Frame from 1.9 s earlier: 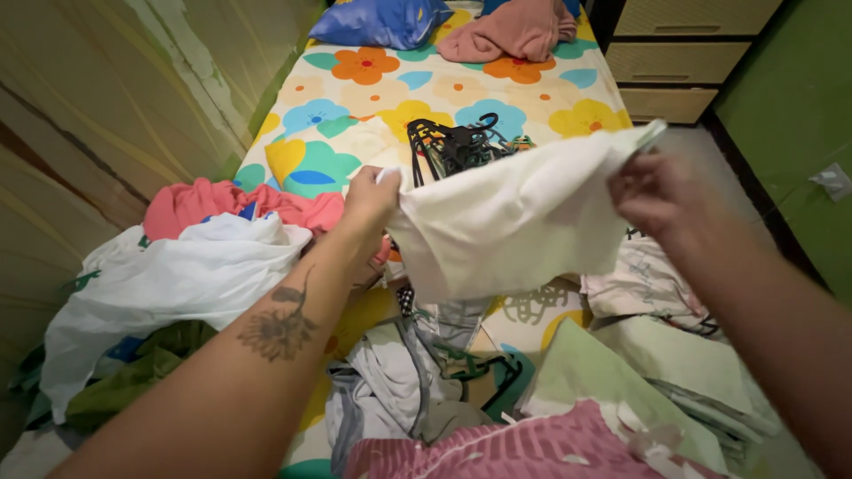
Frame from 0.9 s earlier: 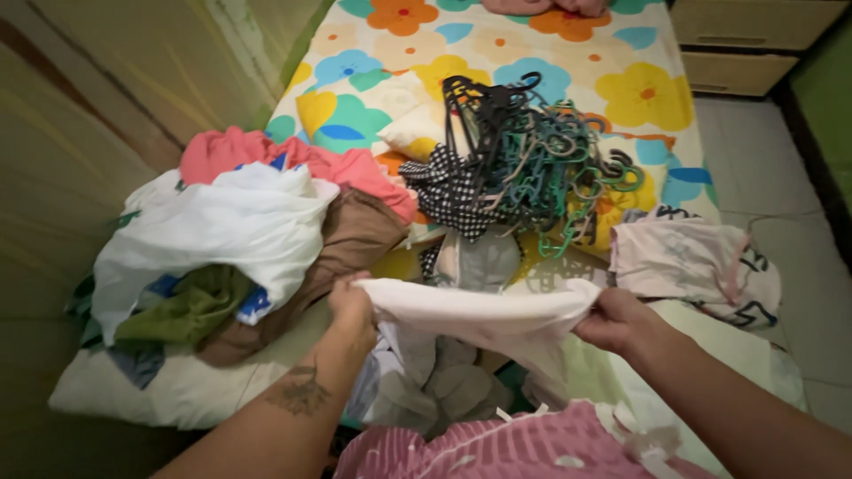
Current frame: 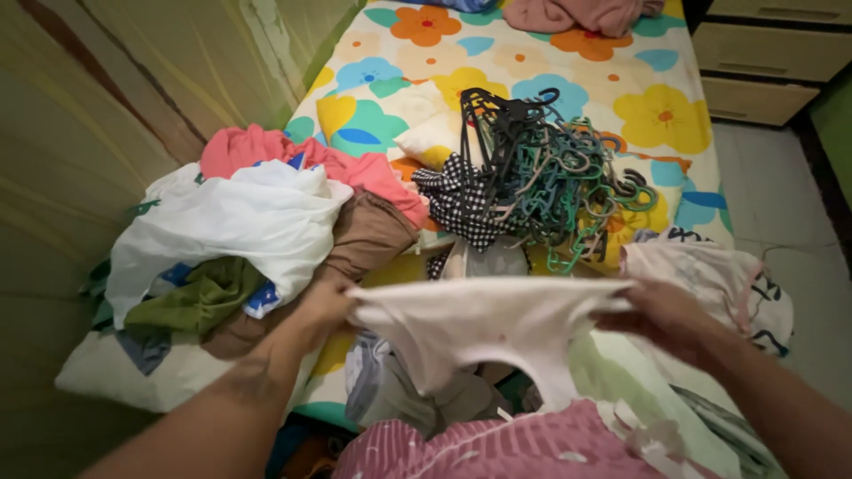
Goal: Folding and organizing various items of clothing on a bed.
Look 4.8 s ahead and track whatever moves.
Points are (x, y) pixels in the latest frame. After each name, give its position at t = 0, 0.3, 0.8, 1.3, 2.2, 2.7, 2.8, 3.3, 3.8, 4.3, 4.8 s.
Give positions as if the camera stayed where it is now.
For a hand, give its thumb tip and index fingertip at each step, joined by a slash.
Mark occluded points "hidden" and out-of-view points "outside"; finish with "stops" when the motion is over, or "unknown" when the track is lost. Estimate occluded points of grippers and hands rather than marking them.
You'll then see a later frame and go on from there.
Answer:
small white top: (486, 326) (492, 319) (477, 317) (493, 317) (527, 206) (629, 195) (613, 178) (609, 204) (588, 228) (542, 343) (580, 161)
left hand: (362, 301)/(363, 299) (364, 295)/(349, 282) (357, 276)/(369, 271) (364, 279)/(358, 272) (353, 170)/(351, 159) (475, 242)/(492, 268) (472, 242)/(487, 273) (441, 192)/(452, 195) (428, 135)/(433, 137) (422, 298)/(443, 311) (441, 72)/(450, 91)
right hand: (625, 292)/(604, 288) (657, 277)/(661, 262) (603, 271)/(585, 269) (623, 262)/(613, 256) (714, 161)/(709, 141) (711, 133)/(680, 87) (736, 108)/(702, 62) (848, 124)/(803, 88) (823, 206)/(808, 177) (656, 320)/(622, 340) (802, 98)/(770, 115)

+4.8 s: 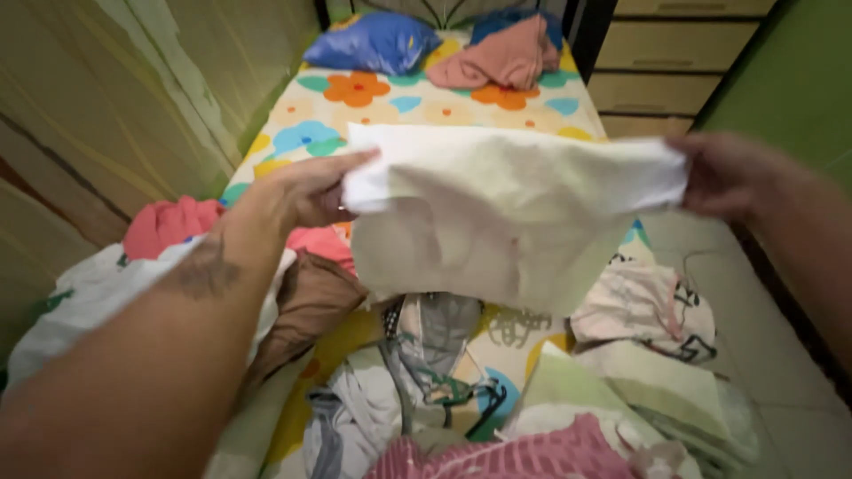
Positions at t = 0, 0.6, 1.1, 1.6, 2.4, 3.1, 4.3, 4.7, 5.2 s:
small white top: (499, 210) (529, 93) (521, 156) (594, 161) (712, 323) (586, 427) stops
white T-shirt with gray trim: (373, 412) (373, 412) (373, 412) (373, 412) (373, 412) (425, 432) (392, 411) (430, 363) (389, 324)
left hand: (364, 147)/(376, 162) (364, 21)/(367, 33) (418, 64)/(413, 54) (546, 139)/(543, 117) (611, 274)/(623, 241) (441, 465)/(426, 440) (404, 453)/(398, 451) (318, 283)/(312, 260) (365, 263)/(384, 216)
right hand: (668, 135)/(650, 151) outside/(721, 13) (670, 67)/(663, 66) (651, 70)/(645, 49) (778, 370)/(749, 359) (547, 429)/(534, 398) (454, 368)/(431, 354) (522, 215)/(512, 230) (438, 149)/(439, 139)

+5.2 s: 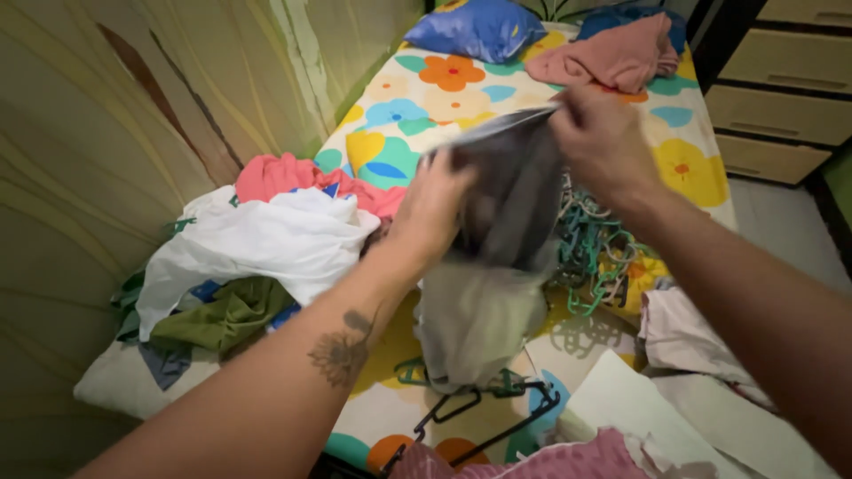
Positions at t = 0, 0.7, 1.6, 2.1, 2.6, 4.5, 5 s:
white T-shirt with gray trim: (490, 253) (522, 255) (522, 424) (534, 436) (571, 405) (577, 92) (615, 87)
left hand: (452, 215)/(480, 173) (404, 166)/(400, 136) (442, 440)/(440, 427) (450, 439)/(439, 418) (485, 464)/(459, 430) outside outside
right hand: (552, 112)/(551, 105) (705, 125)/(700, 129) (572, 392)/(572, 369) (584, 412)/(587, 393) (680, 358)/(690, 346) unknown

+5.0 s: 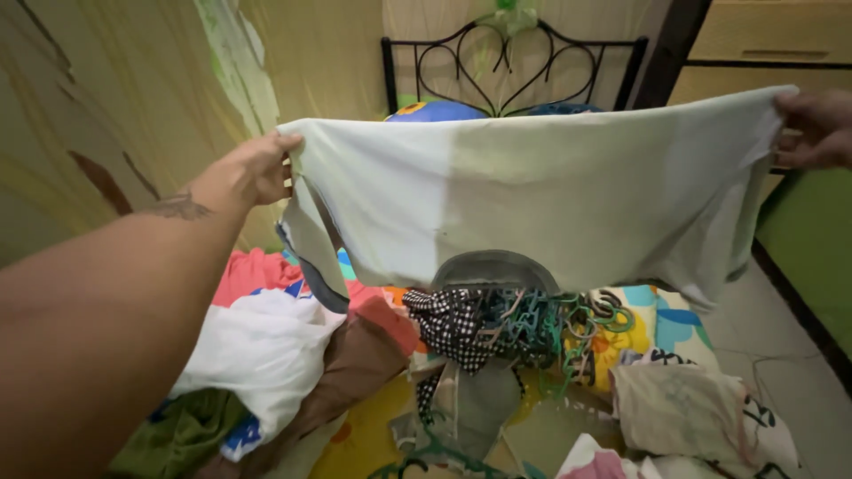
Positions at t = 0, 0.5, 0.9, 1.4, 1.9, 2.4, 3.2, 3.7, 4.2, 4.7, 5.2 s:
white T-shirt with gray trim: (526, 206) (534, 208) (547, 188) (542, 278) (542, 282) (586, 249) (498, 275) (457, 309) outside outside outside
blue and white star-patterned cloth: (260, 353) (260, 353) (260, 353) (260, 353) (260, 353) (260, 353) (260, 353) (260, 353) (260, 353) (260, 353) (224, 372)
left hand: (301, 135)/(308, 134) (306, 121)/(309, 122) (286, 110)/(284, 115) (481, 151)/(493, 144) (540, 201)/(517, 163) (526, 268)/(517, 239) (484, 209)/(483, 169) (324, 317)/(319, 303) outside (356, 468)/(316, 456) (263, 353)/(247, 360)
right hand: (776, 91)/(772, 101) (817, 97)/(811, 110) outside (627, 159)/(617, 149) (554, 163)/(546, 160) (608, 125)/(601, 122) (529, 202)/(503, 172) (532, 218)/(524, 209) outside (487, 429)/(496, 396) (330, 361)/(329, 361)

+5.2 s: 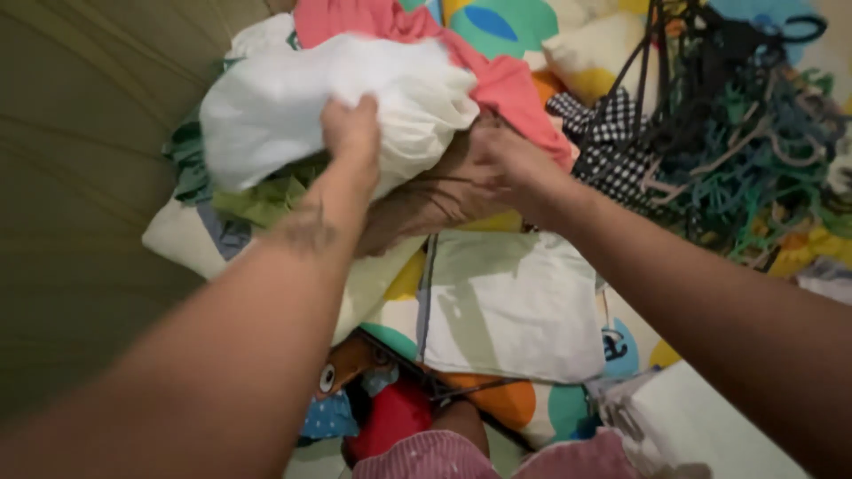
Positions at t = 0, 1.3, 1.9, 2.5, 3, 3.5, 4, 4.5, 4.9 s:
blue and white star-patterned cloth: (339, 113) outside outside outside outside outside outside outside outside
left hand: (381, 98)/(358, 100) outside outside outside (690, 284)/(700, 212) (693, 247)/(653, 274) (585, 117)/(550, 91) outside (630, 225)/(647, 192)
right hand: (483, 149)/(471, 144) outside outside unknown

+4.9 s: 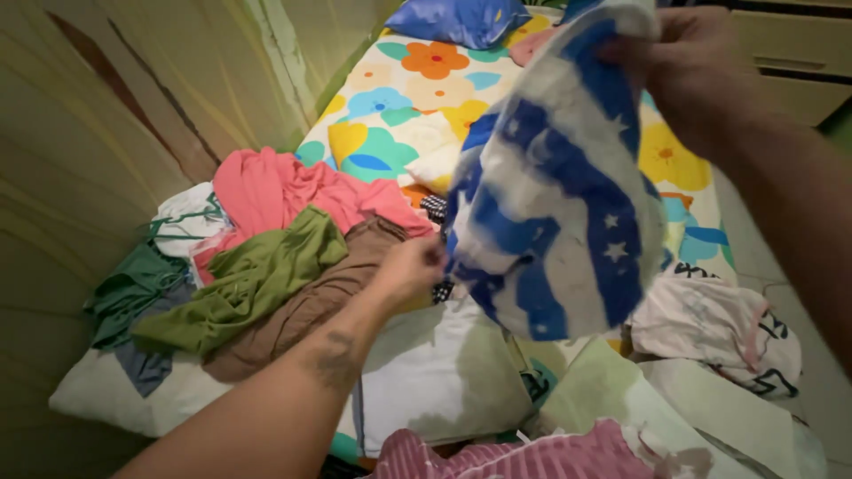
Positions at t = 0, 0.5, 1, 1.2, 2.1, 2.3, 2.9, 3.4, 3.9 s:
blue and white star-patterned cloth: (559, 200) (538, 247) (405, 160) (359, 128) (330, 168) stops
olive green shorts: (253, 286) (253, 286) (235, 278) (248, 278) (363, 300) (413, 302) (543, 254) (528, 256) (519, 305)
left hand: (438, 260)/(439, 236) (499, 243)/(510, 232) (322, 250)/(312, 245) (296, 301)/(283, 300) (418, 395)/(413, 366) (418, 446)/(419, 406) (429, 187)/(436, 181) (450, 153)/(444, 166) (505, 184)/(538, 169)
right hand: (600, 62)/(589, 59) (530, 158)/(518, 150) (429, 109)/(419, 116) (418, 145)/(414, 110) (440, 258)/(440, 243) (496, 234)/(491, 225) (692, 227)/(697, 222) (675, 259)/(671, 240) (649, 261)/(629, 220)

